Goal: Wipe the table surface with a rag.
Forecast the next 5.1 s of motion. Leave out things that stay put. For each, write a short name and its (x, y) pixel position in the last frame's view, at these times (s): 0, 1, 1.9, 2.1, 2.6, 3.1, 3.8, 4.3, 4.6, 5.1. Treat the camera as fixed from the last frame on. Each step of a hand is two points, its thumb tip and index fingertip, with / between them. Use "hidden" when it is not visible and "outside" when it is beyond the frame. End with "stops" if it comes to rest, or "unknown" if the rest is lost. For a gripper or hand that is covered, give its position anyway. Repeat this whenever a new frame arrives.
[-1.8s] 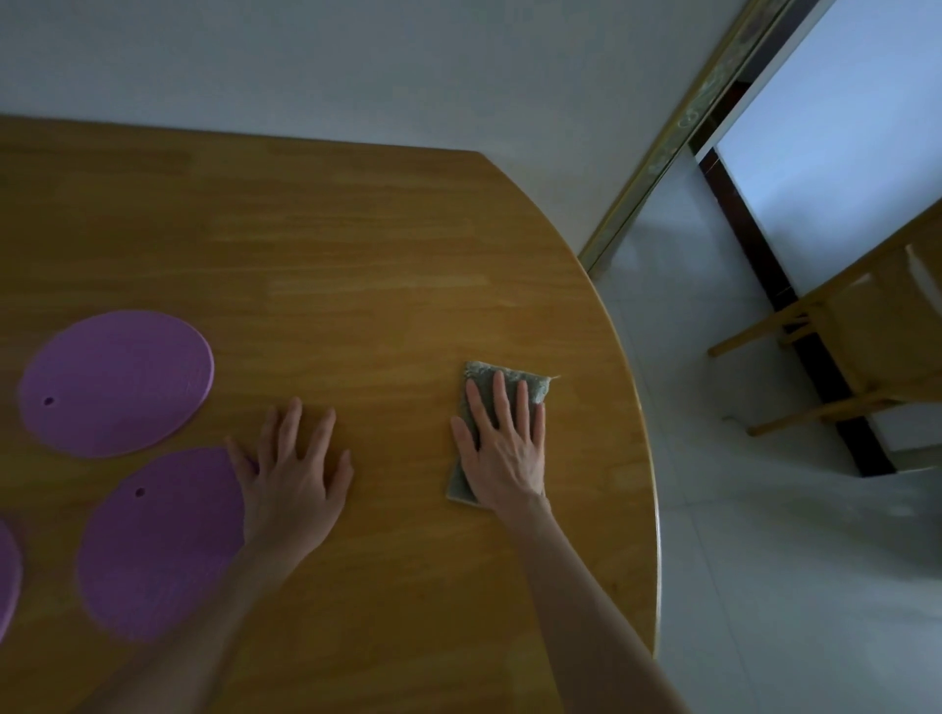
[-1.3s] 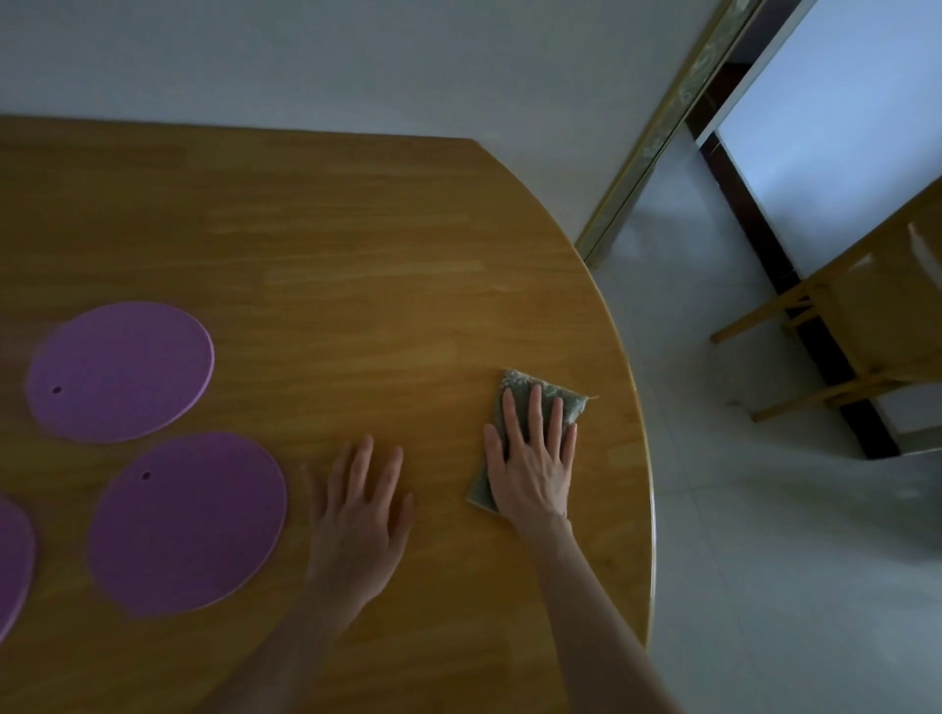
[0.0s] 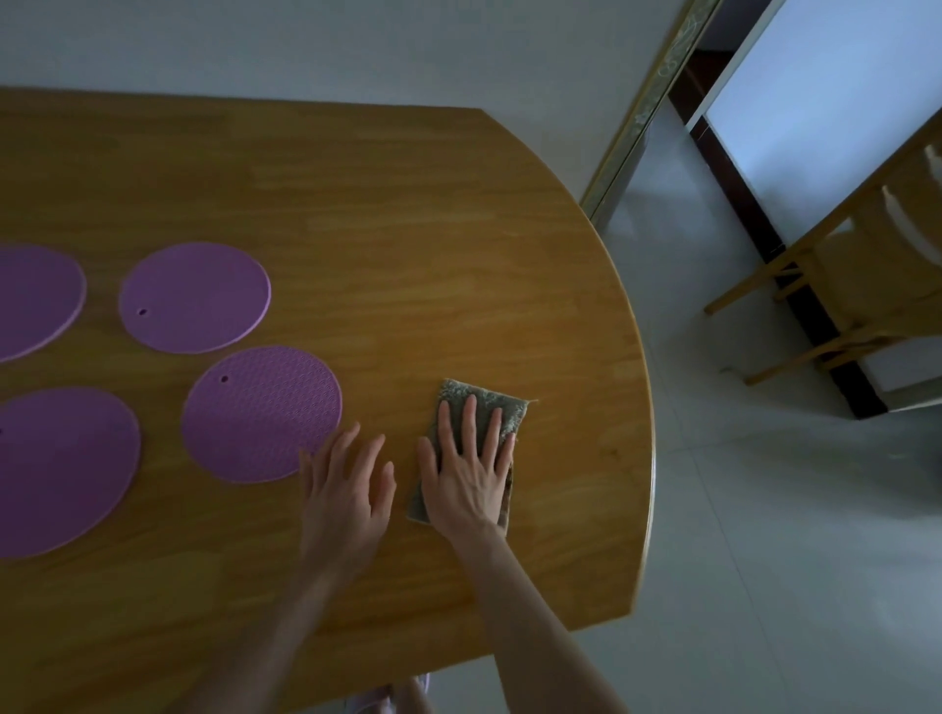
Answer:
green rag: (469, 455) (455, 432) (456, 466) (453, 464) (471, 454) (516, 440) (523, 408) (526, 363) (531, 340) (559, 414)
left hand: (387, 464)/(377, 443) (391, 432)/(388, 442) (409, 502)/(392, 497) (387, 501)/(370, 475) (379, 504)/(359, 472) (384, 507)/(363, 475) (420, 454)/(398, 431) stops
right hand: (425, 437)/(449, 395) (496, 372)/(493, 366) (531, 461)/(519, 437) (451, 454)/(475, 411) (436, 425)/(489, 393) (471, 419)/(516, 380) (471, 382)/(536, 356) (471, 347)/(529, 309) (472, 317)/(525, 284) (500, 391)/(553, 353)

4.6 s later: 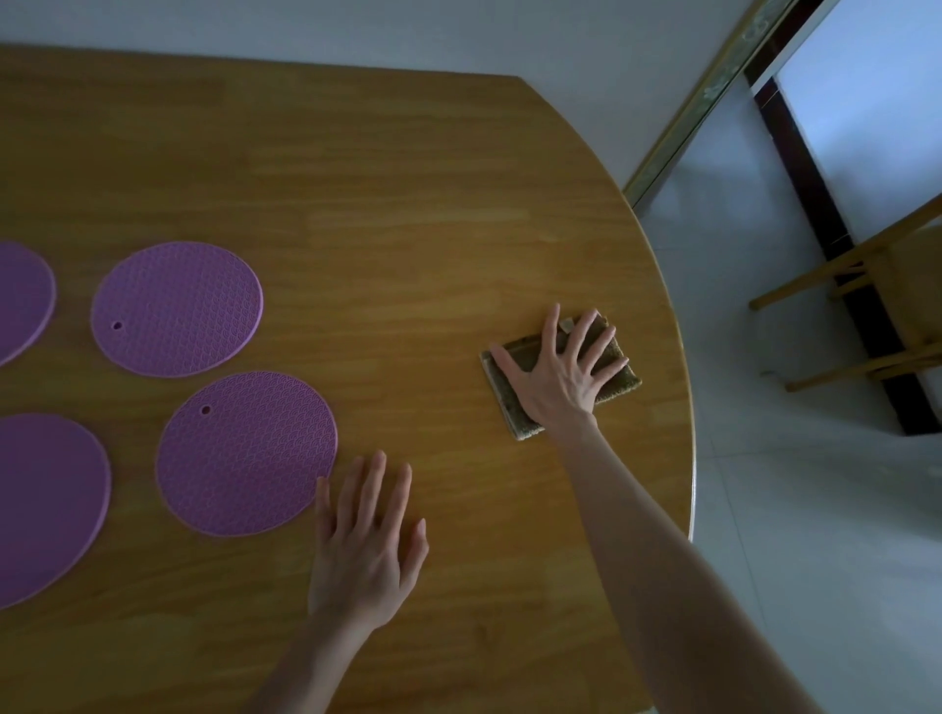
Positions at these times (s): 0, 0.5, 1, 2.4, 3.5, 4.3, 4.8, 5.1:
green rag: (559, 375) (586, 470) (521, 558) (365, 627) (222, 688) outside outside outside
left hand: (421, 516)/(400, 474) (422, 519)/(398, 472) (353, 577)/(344, 527) (171, 683)/(168, 614) outside/(39, 655) outside outside outside
right hand: (492, 346)/(557, 305) (519, 440)/(583, 393) (447, 527)/(524, 468) (285, 597)/(372, 516) (122, 665)/(236, 563) outside outside outside

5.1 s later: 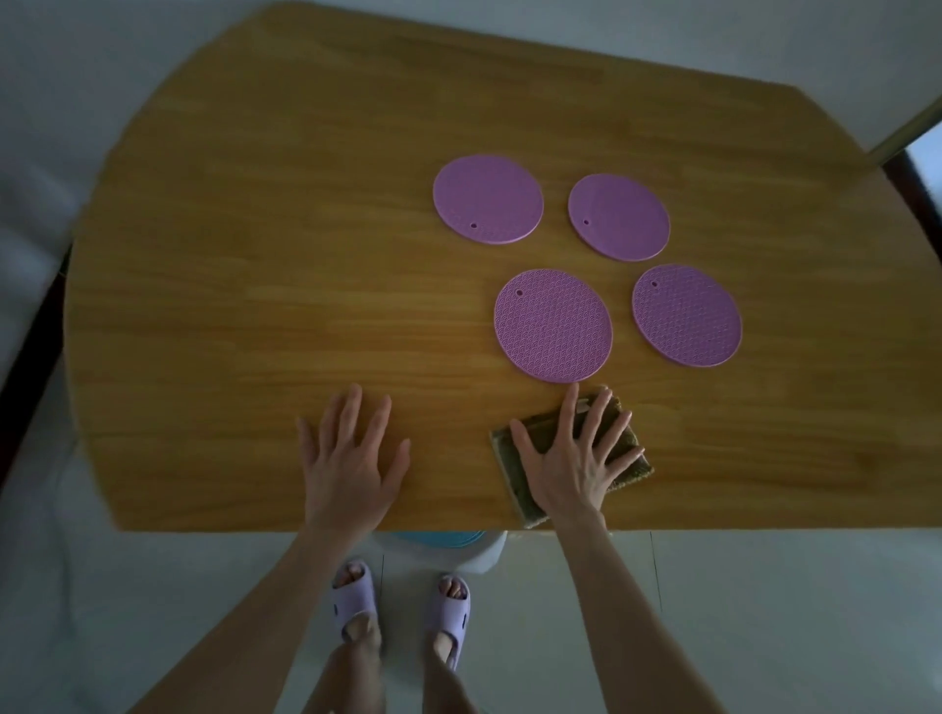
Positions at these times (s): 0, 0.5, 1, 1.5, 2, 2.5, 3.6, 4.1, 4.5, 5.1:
green rag: (571, 458) (412, 450) (368, 415) (351, 375) (356, 296) (355, 239) (315, 145) (308, 178) (259, 253) (271, 348)
left hand: (405, 439)/(382, 402) (268, 419)/(250, 384) (263, 418)/(249, 381) (237, 333)/(225, 303) (248, 323)/(233, 293) (228, 270)/(211, 249) (229, 273)/(211, 254) (228, 273)/(209, 252) (167, 277)/(159, 274) (166, 393)/(151, 375)
right hand: (515, 420)/(579, 382) (346, 423)/(416, 371) (301, 398)/(368, 343) (286, 359)/(348, 306) (293, 283)/(349, 237) (295, 222)/(352, 187) (259, 138)/(298, 104) (253, 180)/(287, 139) (197, 266)/(228, 212) (205, 356)/(253, 293)

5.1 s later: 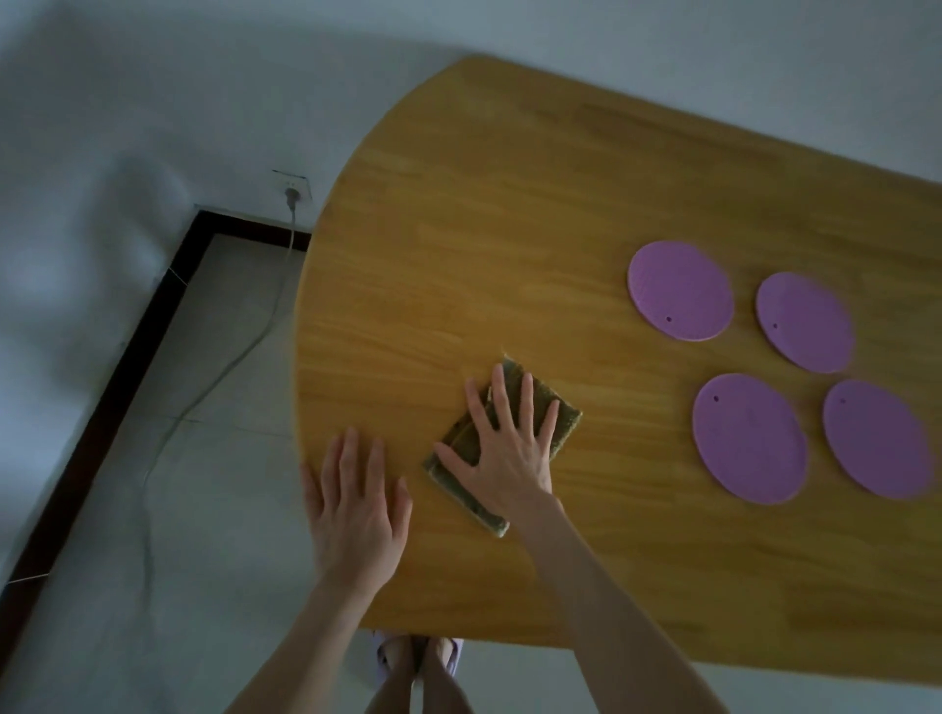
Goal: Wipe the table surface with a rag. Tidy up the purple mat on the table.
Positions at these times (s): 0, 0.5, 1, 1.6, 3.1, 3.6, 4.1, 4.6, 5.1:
green rag: (503, 445) (515, 485) (507, 487) (477, 498) (444, 489) stops
round purple mat: (749, 437) (749, 437) (749, 437) (749, 437) (749, 437) (750, 439) (746, 460) (673, 539) (669, 536)
left hand: (401, 479)/(371, 449) (402, 481)/(370, 447) (408, 479)/(369, 444) (402, 517)/(373, 483) (752, 470)/(712, 431) (751, 462)/(706, 417) (711, 473)/(696, 469) (636, 548)/(620, 546) (685, 519)/(644, 494)
right hand: (435, 442)/(471, 375) (449, 483)/(490, 413) (449, 503)/(470, 423) (422, 537)/(428, 450) (803, 471)/(824, 427) (791, 455)/(810, 421) (801, 473)/(829, 471) (726, 541)/(744, 540) (782, 516)/(790, 501)

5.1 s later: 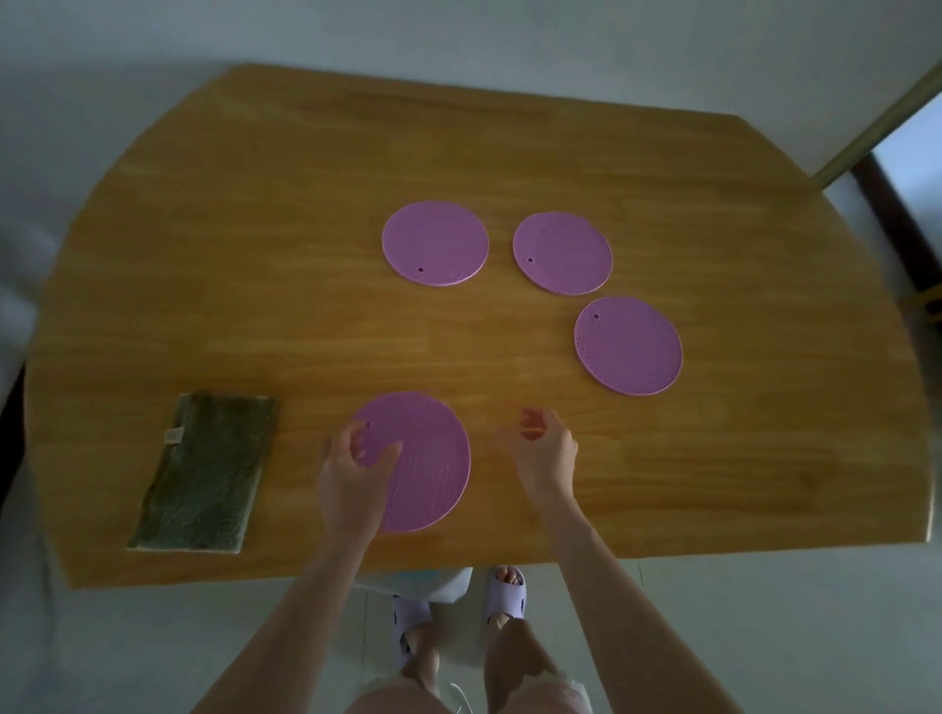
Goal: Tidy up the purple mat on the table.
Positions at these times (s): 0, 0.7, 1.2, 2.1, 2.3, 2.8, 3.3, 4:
round purple mat: (629, 345) (629, 345) (631, 348) (656, 450) (657, 457) (649, 443) stops
left hand: (397, 438)/(367, 424) (610, 345)/(565, 329) (601, 326)/(578, 330) (617, 421)/(607, 433) (619, 429)/(603, 439) (610, 422)/(590, 431) (522, 346)/(499, 355) (410, 225)/(385, 230)
right hand: (499, 422)/(517, 409) (667, 351)/(685, 346) (673, 333)/(682, 331) (710, 431)/(715, 434) (712, 436)/(715, 439) (710, 416)/(710, 418) (619, 337)/(621, 343) (477, 232)/(493, 237)

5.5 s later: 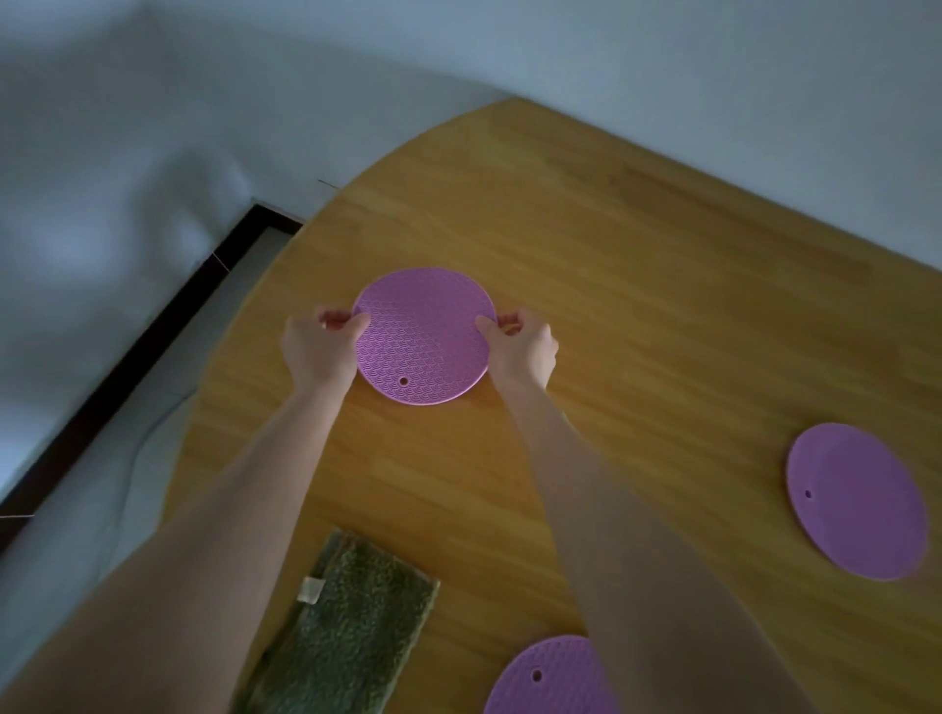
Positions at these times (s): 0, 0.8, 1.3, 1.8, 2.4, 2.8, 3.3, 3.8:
round purple mat: (424, 336) (406, 320) (406, 320) (406, 320) (406, 320) hidden hidden hidden
round purple mat: (857, 501) (857, 501) (857, 501) (850, 497) (935, 526) outside outside outside
left hand: (368, 307)/(355, 316) (481, 321)/(452, 311) (748, 418)/(702, 391) (850, 466)/(796, 440) (920, 496)/(897, 475) outside outside outside
right hand: (482, 313)/(491, 323) (602, 344)/(614, 347) (866, 470)/(867, 470) outside outside outside outside outside

